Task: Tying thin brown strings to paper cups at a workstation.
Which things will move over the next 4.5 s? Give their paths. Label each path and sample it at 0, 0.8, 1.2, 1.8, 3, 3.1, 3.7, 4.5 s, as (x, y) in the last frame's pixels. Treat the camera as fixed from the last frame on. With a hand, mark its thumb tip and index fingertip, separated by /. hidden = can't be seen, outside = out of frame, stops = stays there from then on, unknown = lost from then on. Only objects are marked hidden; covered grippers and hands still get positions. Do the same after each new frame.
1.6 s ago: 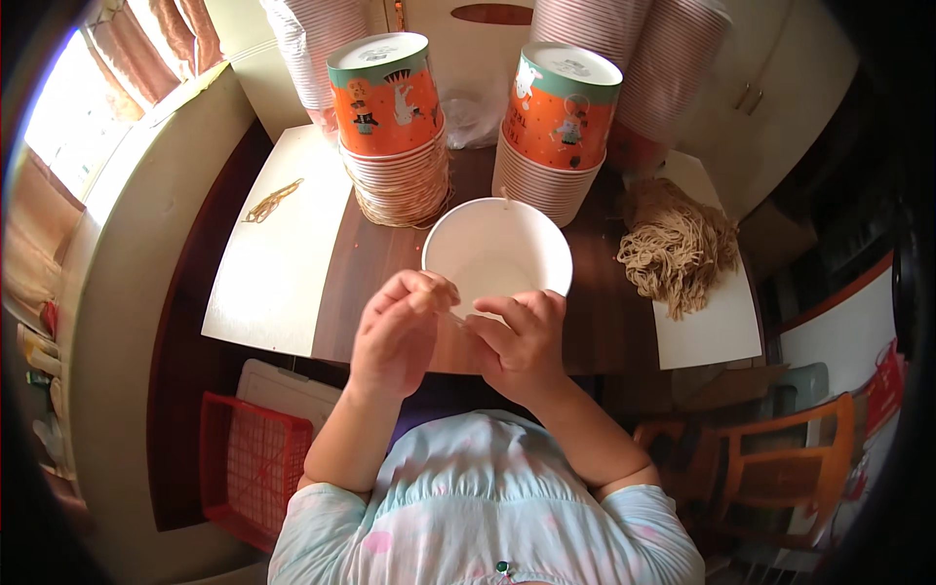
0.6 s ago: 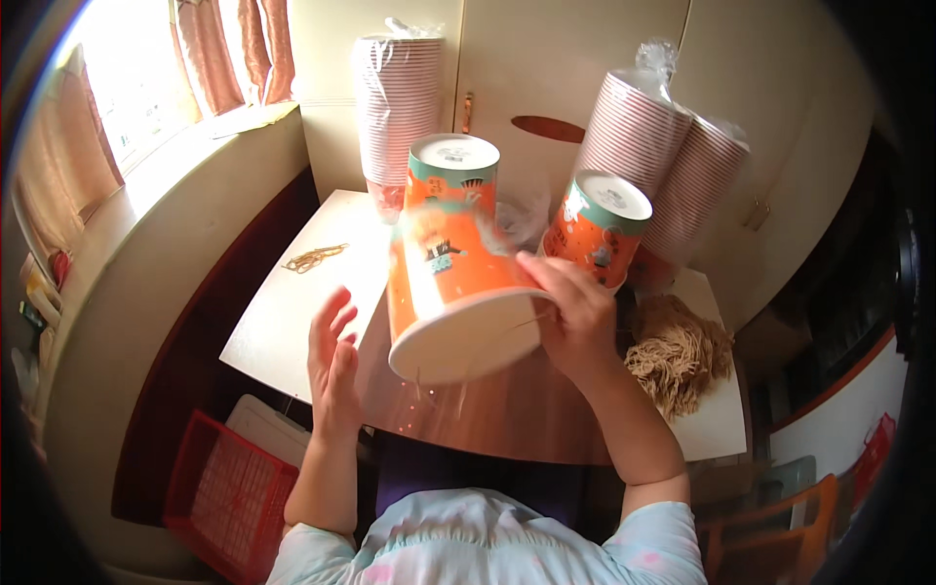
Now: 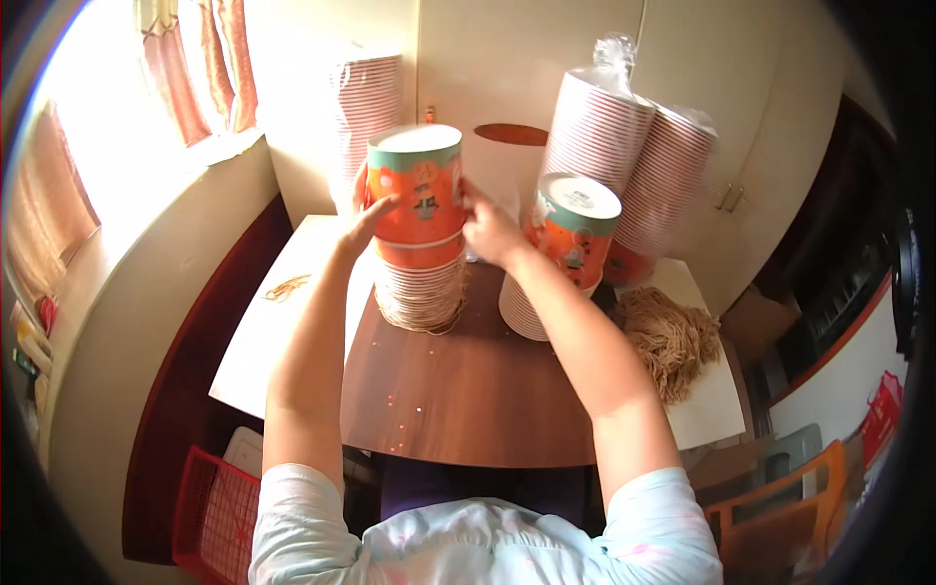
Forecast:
orange paper cup with green base: (417, 184) (416, 206) stops
orange paper cup with green base: (573, 231) (584, 192) (698, 177) (503, 384) (551, 395) stops
thin brown string: hidden hidden hidden hidden (507, 354) (506, 352) (498, 344) (535, 379)
left hand: (397, 195)/(375, 157) (483, 359)/(479, 321) (511, 337)/(491, 289) (475, 442)/(481, 433) (459, 332)/(463, 327) (461, 332)/(466, 328) (477, 338)/(484, 336) (487, 381)/(496, 367)
right hand: (470, 222)/(458, 173) (599, 165)/(614, 152) (767, 218)/(771, 212) (620, 335)/(621, 331) (514, 357)/(514, 359) (514, 355)/(514, 357) (510, 344)/(514, 348) (540, 382)/(543, 382)

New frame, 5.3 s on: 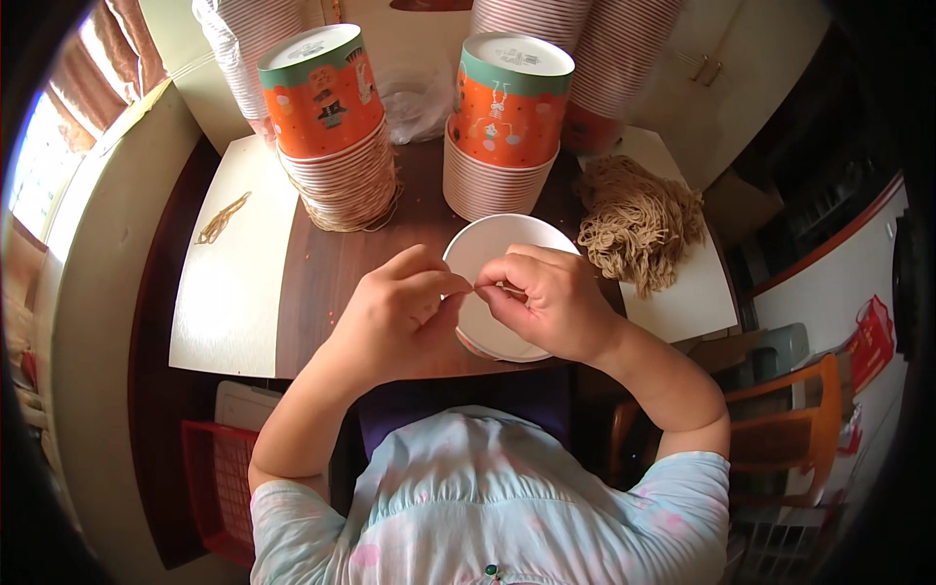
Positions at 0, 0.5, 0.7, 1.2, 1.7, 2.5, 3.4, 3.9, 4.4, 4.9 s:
orange paper cup with green base: (510, 288) (510, 288) (510, 288) (510, 288) (510, 288) (510, 288) (510, 288) (510, 288) (486, 253) (482, 261)
thin brown string: (474, 287) (478, 288) (473, 268) (475, 280) (466, 284) (446, 274) (446, 275) (457, 306) (449, 318) (475, 327)
left hand: (457, 302)/(461, 288) (462, 293)/(464, 289) (458, 275)/(467, 262) (471, 275)/(472, 284) (426, 282)/(438, 267) (428, 281)/(435, 267) (433, 284)/(438, 271) (417, 313)/(423, 313) (416, 339)/(424, 341) (465, 338)/(456, 323)
right hand: (487, 294)/(488, 283) (494, 294)/(492, 283) (490, 276)/(488, 261) (495, 285)/(496, 272) (468, 282)/(470, 291) (453, 268)/(456, 275) (451, 271)/(455, 279) (479, 372)/(484, 272) (499, 318)/(494, 276) (462, 386)/(455, 377)

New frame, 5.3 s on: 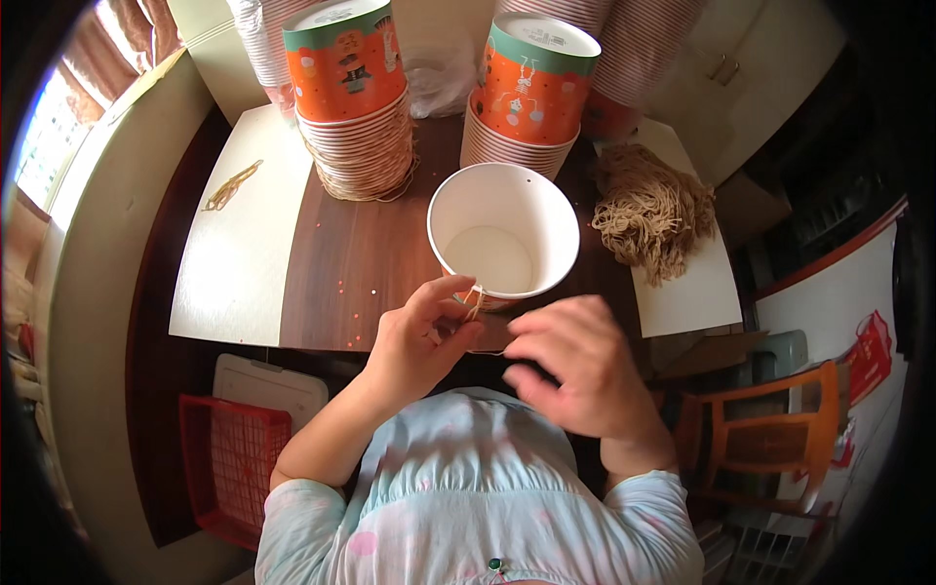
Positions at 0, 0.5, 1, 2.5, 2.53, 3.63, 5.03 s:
thin brown string: (477, 306) (477, 305) (478, 307) (456, 295) (456, 295) (466, 302) (443, 308)
left hand: (475, 327)/(469, 282) (468, 332)/(465, 279) (463, 324)/(464, 284) (447, 311)/(446, 300) (447, 312)/(446, 300) (448, 316)/(451, 295) (444, 352)/(445, 347)
right hand: (516, 372)/(517, 349) (505, 330)/(501, 317) (500, 326)/(494, 312) (467, 296)/(445, 289) (466, 297)/(444, 289) (482, 291)/(466, 288) (452, 327)/(443, 318)

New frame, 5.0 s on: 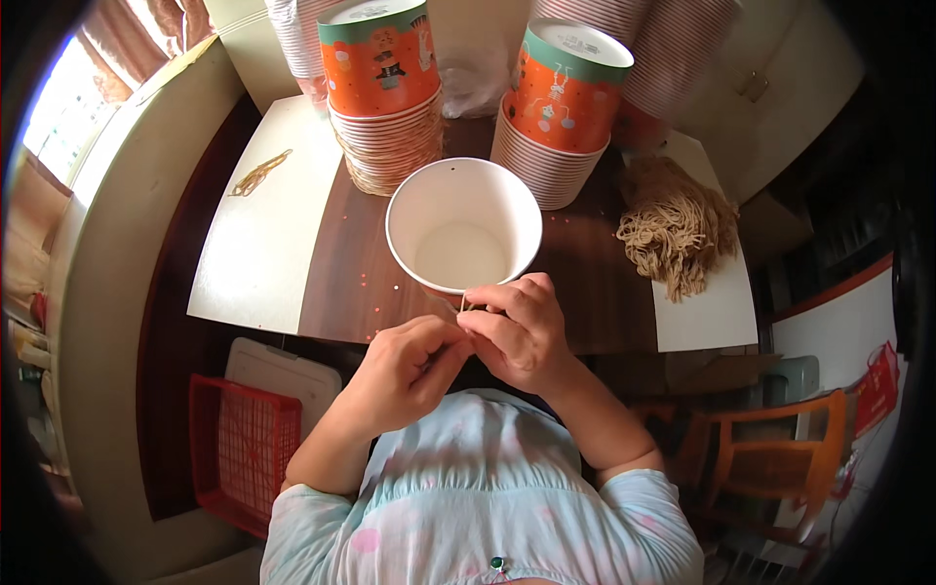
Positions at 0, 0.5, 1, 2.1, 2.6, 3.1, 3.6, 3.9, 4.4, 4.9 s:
orange paper cup with green base: (464, 228) (454, 236) (540, 240) (553, 234) stops
thin brown string: (464, 307) (498, 345) (526, 269) (508, 217) (494, 221) (489, 220) (490, 222) (491, 221) (488, 219) (501, 242)
left hand: (461, 350)/(463, 345) (488, 419)/(492, 414) (411, 254)/(406, 263) (505, 215)/(499, 236) (468, 230)/(472, 222) (471, 227)/(473, 216) (472, 228)/(474, 218) (473, 229)/(476, 219) (474, 226)/(480, 214) (437, 256)/(441, 261)
right hand: (471, 327)/(463, 317) (503, 299)/(502, 297) (586, 287)/(572, 184) (515, 221)/(511, 222) (507, 223)/(509, 226) (502, 220)/(505, 225) (503, 223)/(504, 226) (504, 221)/(504, 222) (498, 217)/(503, 222) (510, 279)/(512, 244)

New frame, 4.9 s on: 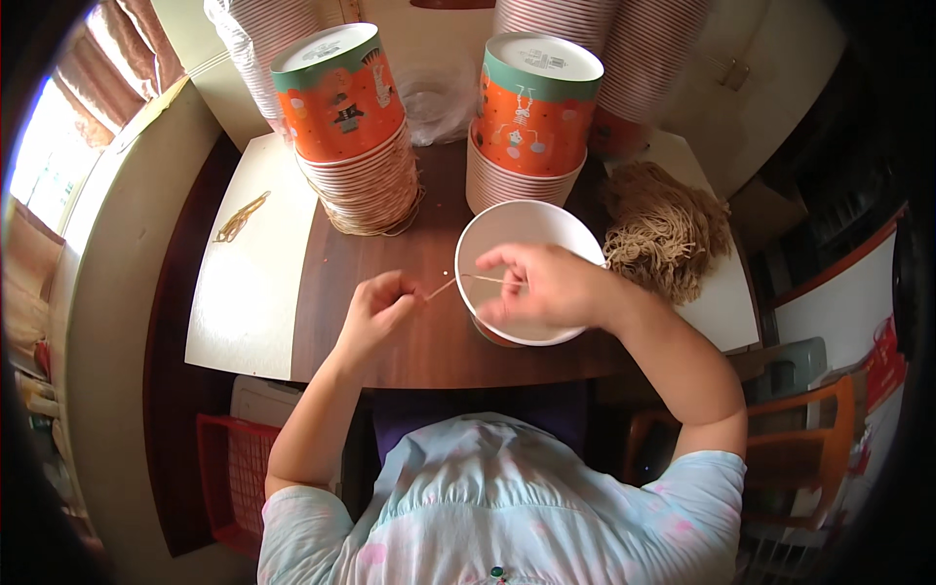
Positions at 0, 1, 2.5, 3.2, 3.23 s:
thin brown string: (480, 278) (457, 317) (443, 273) (425, 271) (422, 272)
left hand: (415, 299)/(420, 303) (478, 326)/(488, 325) (448, 343)/(443, 340) stops
right hand: (488, 321)/(491, 280) (465, 317)/(472, 303) (490, 349)/(489, 336) (469, 333)/(454, 328) (470, 332)/(454, 327)

